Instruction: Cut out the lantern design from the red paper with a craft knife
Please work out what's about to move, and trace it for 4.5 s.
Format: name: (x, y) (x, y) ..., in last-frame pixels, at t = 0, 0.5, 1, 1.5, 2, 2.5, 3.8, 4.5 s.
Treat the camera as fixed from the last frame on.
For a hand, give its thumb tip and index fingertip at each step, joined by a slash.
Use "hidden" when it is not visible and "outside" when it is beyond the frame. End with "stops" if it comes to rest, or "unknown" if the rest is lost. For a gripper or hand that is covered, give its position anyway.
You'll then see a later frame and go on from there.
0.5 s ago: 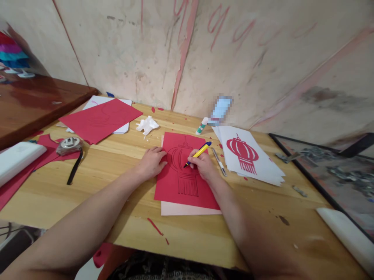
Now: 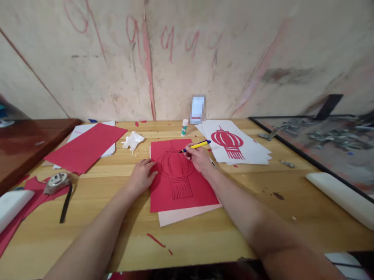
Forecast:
yellow and blue pen: (196, 145) (195, 146) (193, 147) (195, 146) (195, 146) (194, 147) (203, 142) (191, 143)
left hand: (155, 171)/(157, 165) (154, 169)/(156, 164) (155, 164)/(155, 158) (209, 217)/(217, 204) (213, 217)/(209, 198) stops
right hand: (185, 148)/(188, 149) (184, 148)/(186, 149) (182, 149)/(183, 150) (184, 148)/(185, 150) (184, 147)/(185, 150) (183, 147)/(184, 150) (190, 142)/(192, 143) (180, 147)/(183, 148)

